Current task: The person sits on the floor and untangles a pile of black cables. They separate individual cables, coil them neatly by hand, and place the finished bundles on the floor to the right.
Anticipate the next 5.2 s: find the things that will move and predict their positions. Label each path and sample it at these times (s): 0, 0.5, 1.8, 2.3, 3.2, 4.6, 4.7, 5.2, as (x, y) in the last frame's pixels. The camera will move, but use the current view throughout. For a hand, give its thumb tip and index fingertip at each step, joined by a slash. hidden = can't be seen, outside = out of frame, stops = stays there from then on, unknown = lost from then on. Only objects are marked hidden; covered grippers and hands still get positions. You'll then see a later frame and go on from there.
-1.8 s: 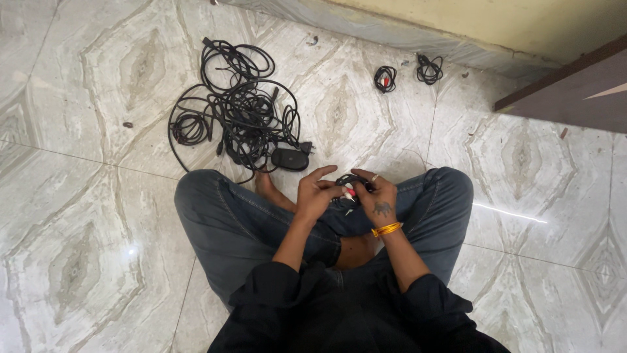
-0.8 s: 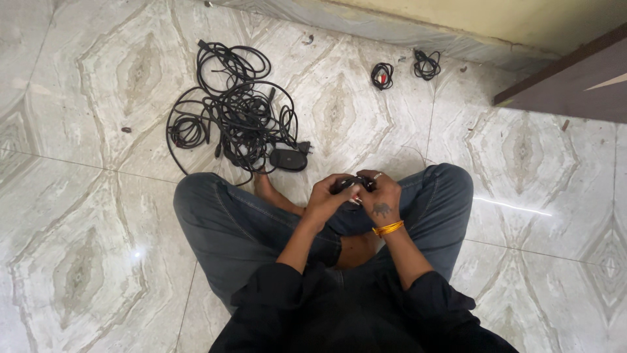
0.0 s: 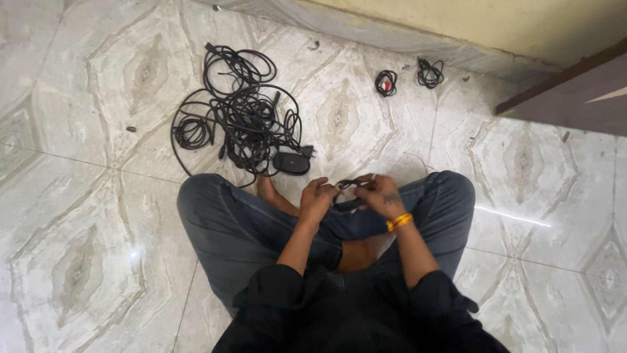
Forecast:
black cable coil with red and white plugs: (349, 194) (401, 132) (437, 101) stops
long thick black cable: (250, 126) (250, 126) (250, 126) (250, 126) (250, 126) (312, 116) (315, 114) (333, 129)
left hand: (336, 190)/(329, 179) (337, 210)/(332, 204) (343, 200)/(330, 193) (343, 203)/(331, 194) (341, 200)/(328, 193) (284, 94)/(284, 70) (296, 90)/(295, 60) (293, 125)/(311, 76)
right hand: (357, 190)/(357, 182) (411, 129)/(416, 131) (397, 136)/(404, 122) (387, 116)/(388, 104) (324, 112)/(335, 120) (498, 179)/(483, 201) (461, 165)/(456, 184) (370, 190)/(374, 181)

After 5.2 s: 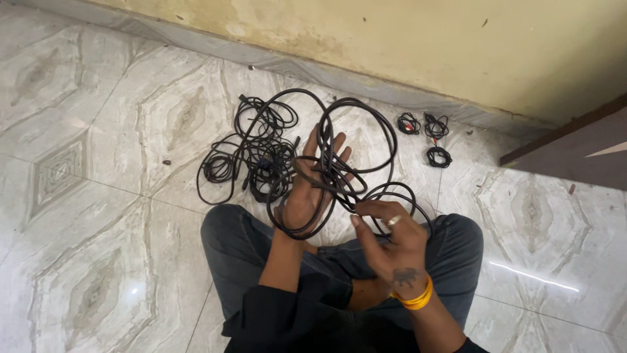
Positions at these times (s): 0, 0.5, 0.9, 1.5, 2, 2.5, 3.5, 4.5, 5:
long thick black cable: (338, 175) (341, 189) (340, 187) (337, 189) (333, 195) (337, 194) (304, 185) (299, 157) (332, 183)
left hand: (298, 163)/(317, 129) (289, 191)/(324, 141) (305, 178)/(321, 143) (311, 173)/(314, 156) (303, 165)/(329, 178) (309, 161)/(330, 176) (211, 154)/(208, 151) (285, 126)/(276, 150) (331, 177)/(339, 187)
right hand: (359, 219)/(363, 212) (342, 222)/(346, 213) (353, 216)/(355, 206) (350, 216)/(347, 203) (362, 242)/(363, 231) (381, 248)/(387, 256) outside/(616, 274) (497, 210)/(480, 233) (333, 214)/(340, 198)

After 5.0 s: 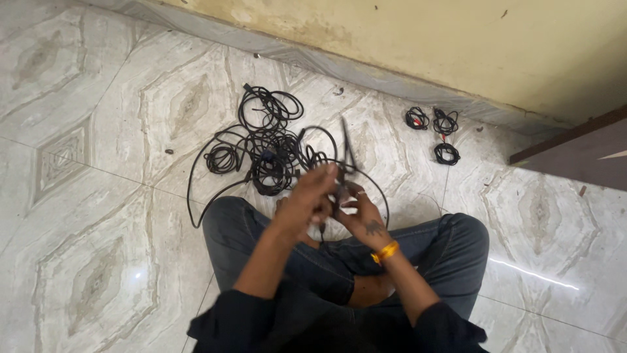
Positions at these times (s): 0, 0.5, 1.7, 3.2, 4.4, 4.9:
long thick black cable: (335, 176) (346, 194) (346, 194) (352, 206) (304, 231) (311, 229)
left hand: (337, 172)/(344, 182) (364, 223)/(359, 237) (143, 152)/(164, 156) (358, 229)/(348, 228) (202, 181)/(210, 173) (244, 201)/(246, 183)
right hand: (336, 209)/(343, 192) (349, 205)/(344, 194) (493, 206)/(490, 207) (363, 210)/(363, 209) (373, 205)/(376, 196) (338, 245)/(340, 236)

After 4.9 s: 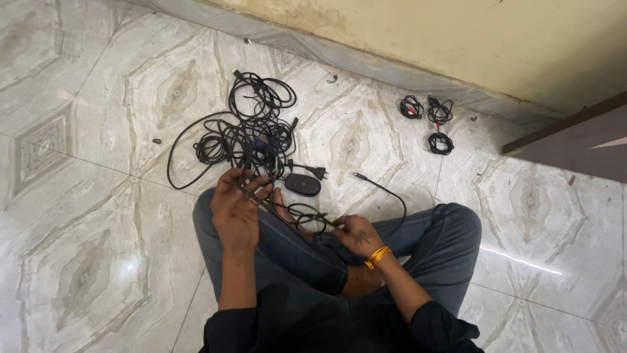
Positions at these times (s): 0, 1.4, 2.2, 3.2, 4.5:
long thick black cable: (307, 216) (334, 201) (343, 199) (343, 200) (346, 188)
left hand: (237, 189)/(239, 170) (329, 213)/(338, 201) (343, 218)/(349, 205) (317, 215)/(316, 195) (248, 188)/(224, 172)
right hand: (333, 231)/(335, 222) (346, 217)/(359, 209) (368, 202)/(363, 197) (371, 197)/(371, 193) (383, 196)/(377, 190)

